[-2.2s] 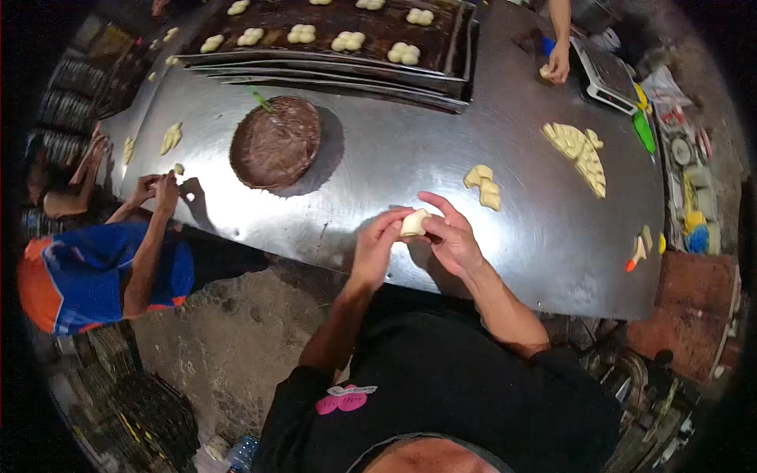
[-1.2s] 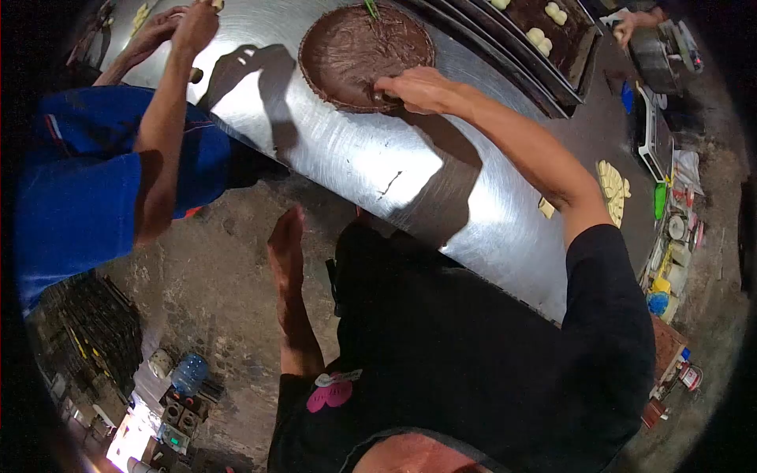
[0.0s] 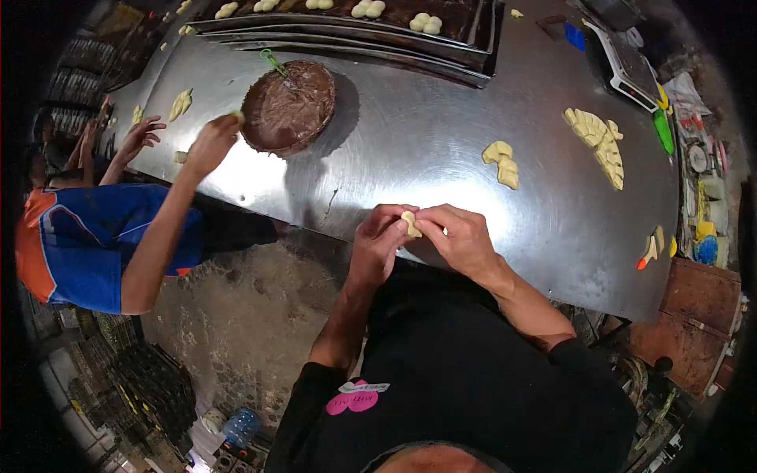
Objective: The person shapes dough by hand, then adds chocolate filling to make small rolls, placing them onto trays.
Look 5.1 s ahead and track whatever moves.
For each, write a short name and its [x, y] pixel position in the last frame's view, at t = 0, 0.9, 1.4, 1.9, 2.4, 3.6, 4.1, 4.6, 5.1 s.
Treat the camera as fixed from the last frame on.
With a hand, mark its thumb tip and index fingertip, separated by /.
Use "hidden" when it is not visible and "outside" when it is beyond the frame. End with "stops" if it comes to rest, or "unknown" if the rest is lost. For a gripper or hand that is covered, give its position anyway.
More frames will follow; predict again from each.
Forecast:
small dough ball: [409, 225] [510, 239] [484, 208] [455, 176] [425, 146] stops
small dough ball: [507, 168] [509, 167] [447, 180] [369, 202] [336, 213] [439, 215] [342, 140] [304, 125] [284, 170]
small dough ball: [509, 180] [512, 180] [451, 178] [373, 205] [344, 225] [486, 197] stops
left hand: [405, 223]/[407, 211] [516, 182]/[499, 178] [441, 179]/[441, 170] [365, 201]/[363, 192] [333, 211]/[333, 204] [424, 206]/[429, 194] [356, 221]/[343, 194] [312, 225]/[309, 208] [300, 203]/[298, 188]
right hand: [424, 224]/[419, 208] [513, 238]/[514, 232] [509, 244]/[508, 239] [520, 189]/[520, 187] [422, 148]/[426, 133] [449, 215]/[443, 196] [345, 144]/[340, 119] [307, 118]/[292, 121] [289, 165]/[274, 161]

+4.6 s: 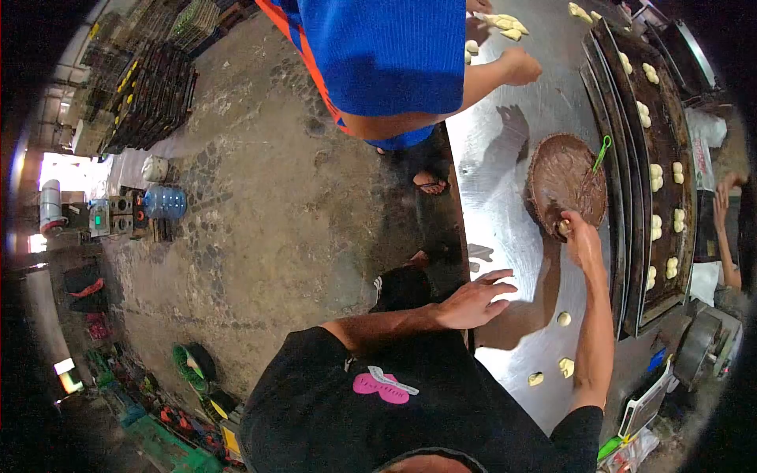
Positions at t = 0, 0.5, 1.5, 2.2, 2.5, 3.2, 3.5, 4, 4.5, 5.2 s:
small dough ball: [565, 227] [542, 256] [530, 385] hidden hidden [563, 327] stops
small dough ball: [536, 378] [536, 378] [536, 378] [524, 361] [511, 325] [505, 304] [539, 348] [542, 366] [573, 224] [549, 245]
left hand: [504, 305]/[514, 291] [513, 275]/[520, 259] [535, 394]/[540, 388] [534, 371]/[534, 362] [525, 331]/[524, 323] [516, 310]/[520, 298] [538, 352]/[545, 346] [540, 364]/[547, 359] [503, 298]/[513, 284] [529, 251]/[535, 246]
right hand: [573, 230]/[566, 212] [552, 265]/[546, 236] [535, 399]/[539, 400] [544, 404]/[544, 403] [540, 413]/[541, 413] [565, 336]/[580, 330] [544, 362]/[556, 349] [554, 381]/[563, 362] [576, 236]/[579, 215] [558, 249]/[551, 226]

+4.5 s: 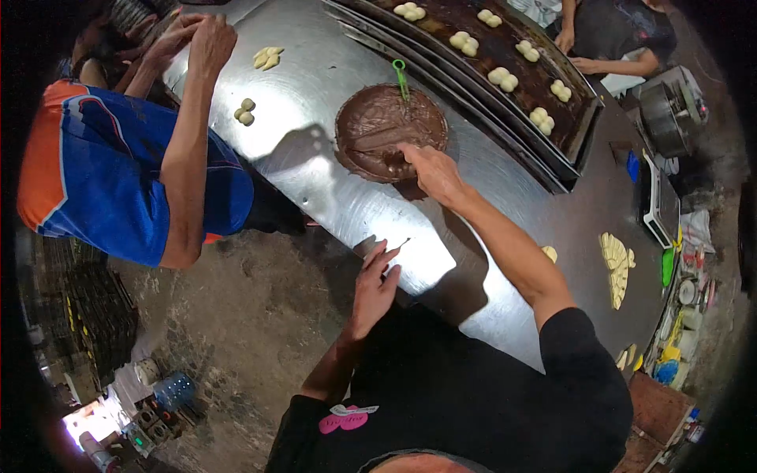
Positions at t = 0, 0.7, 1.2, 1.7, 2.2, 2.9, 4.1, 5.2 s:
small dough ball: [409, 157] [400, 195] [449, 261] [509, 303] [531, 322] hidden [503, 211] [503, 211]
small dough ball: [540, 254] [540, 254] [540, 254] [540, 254] [544, 255] [481, 287] [447, 267] [407, 163]
left hand: [398, 268]/[397, 251] [381, 217]/[387, 207] [442, 271]/[441, 260] [516, 310]/[518, 301] [544, 260]/[543, 249] [476, 284]/[476, 278] [449, 266]/[448, 259] [399, 260]/[400, 243]
right hand: [418, 164]/[402, 147] [402, 192]/[384, 180] [462, 279]/[463, 253] [525, 321]/[529, 317] [540, 327]/[542, 323] [545, 301]/[545, 300] [498, 236]/[500, 225] [419, 169]/[397, 158]

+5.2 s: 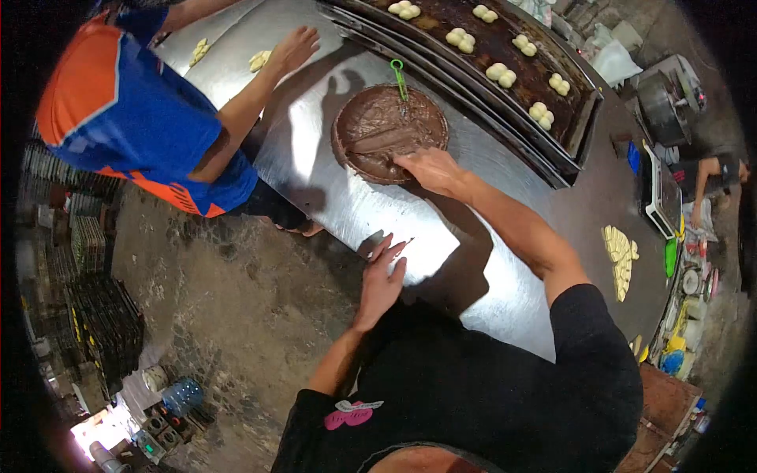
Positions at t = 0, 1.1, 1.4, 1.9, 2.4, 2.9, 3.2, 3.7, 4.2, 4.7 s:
small dough ball: [498, 222] [498, 222] [498, 222] [498, 222] [498, 222] [498, 222] [498, 222] [498, 222] [498, 223] [498, 260]
small dough ball: [508, 232] [508, 232] [508, 232] [508, 232] [508, 232] [508, 232] [508, 232] [508, 232] [510, 232] [506, 265]
small dough ball: [505, 208] [505, 208] [505, 208] [505, 208] [505, 208] [505, 208] [505, 208] [505, 208] [504, 213] [502, 253]
small dough ball: [408, 163] [485, 260] [482, 279] [455, 252] [525, 282] [528, 288] [529, 291] [531, 297] [517, 221] [511, 258]
left hand: [404, 260]/[404, 244] [476, 267]/[476, 259] [477, 276]/[479, 269] [449, 245]/[459, 241] [505, 295]/[504, 282] [460, 302]/[458, 291] [469, 305]/[467, 296] [503, 203]/[504, 187] [502, 224]/[523, 199] [502, 265]/[515, 248]
right hand: [420, 169]/[398, 158] [497, 271]/[503, 245] [496, 278]/[500, 270] [468, 252]/[468, 244] [529, 289]/[533, 290] [518, 305]/[519, 302] [515, 293]/[513, 291] [531, 295]/[539, 285] [511, 233]/[529, 204] [509, 270]/[530, 243]

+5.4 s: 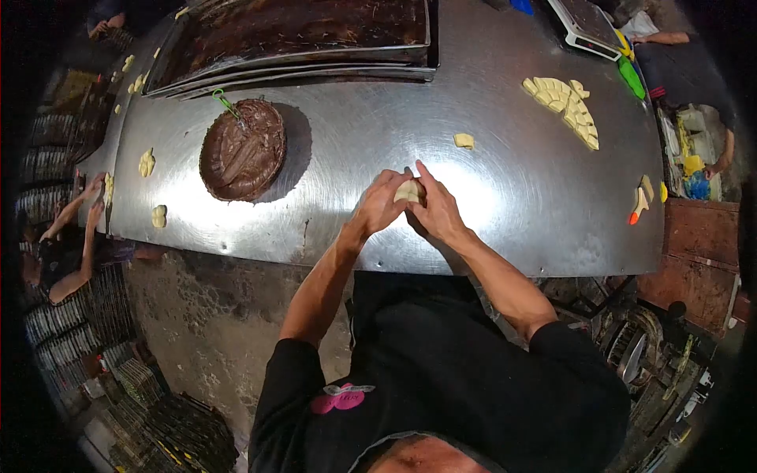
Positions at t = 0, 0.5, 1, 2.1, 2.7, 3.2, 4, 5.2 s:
small dough ball: [403, 194] [395, 128] [384, 56] [372, 37] stops
small dough ball: [413, 196] [403, 129] [390, 56] [386, 37] stops
small dough ball: [406, 187] [394, 121] [379, 48] [373, 29] stops
small dough ball: [414, 187] [400, 119] [384, 47] [386, 28] stops
scored dough slab: [565, 105] [565, 105] [565, 105] [565, 105] [566, 112] [555, 139] [368, 166] [363, 174]
small dough ball: hidden hidden hidden hidden hidden hidden [430, 171] [312, 228]
small dough scrap: [580, 89] [580, 89] [580, 89] [580, 89] [585, 105] [571, 121] [388, 102] [388, 102]
left hand: [405, 204]/[408, 173] [332, 234]/[324, 212] [283, 261]/[281, 249] [497, 114]/[497, 94] [550, 94]/[542, 78] [557, 113]/[559, 115] [345, 219]/[340, 196] [300, 237]/[309, 221]
right hand: [411, 204]/[418, 163] [398, 214]/[396, 204] [375, 64]/[379, 50] [602, 153]/[612, 153] [588, 112]/[585, 107] [573, 131]/[570, 121] [432, 179]/[438, 166] [312, 222]/[307, 198]

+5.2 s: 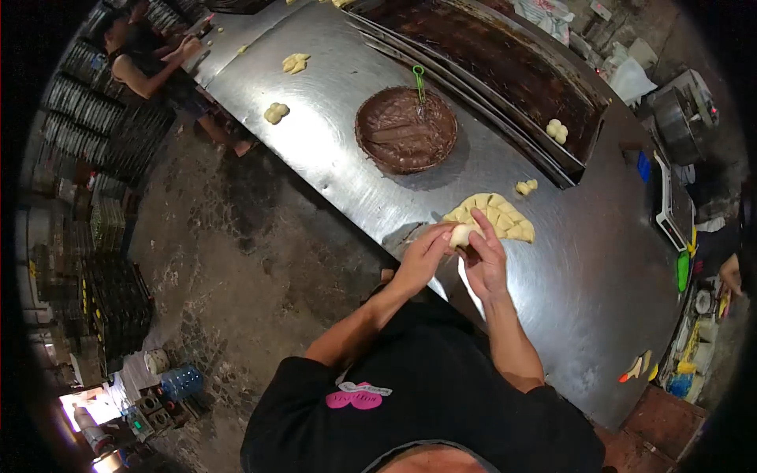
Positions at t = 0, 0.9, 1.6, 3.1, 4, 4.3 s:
small dough ball: [462, 235] [401, 156] [439, 206] [501, 259] hidden hidden
left hand: [448, 235]/[458, 227] [347, 205]/[352, 196] [415, 207]/[419, 202] [470, 264]/[474, 254] [443, 299]/[444, 289] [447, 297]/[448, 290]
right hand: [473, 232]/[472, 212] [415, 162]/[401, 154] [445, 218]/[444, 189] [502, 265]/[506, 267] [515, 301]/[515, 303] [509, 293]/[509, 291]

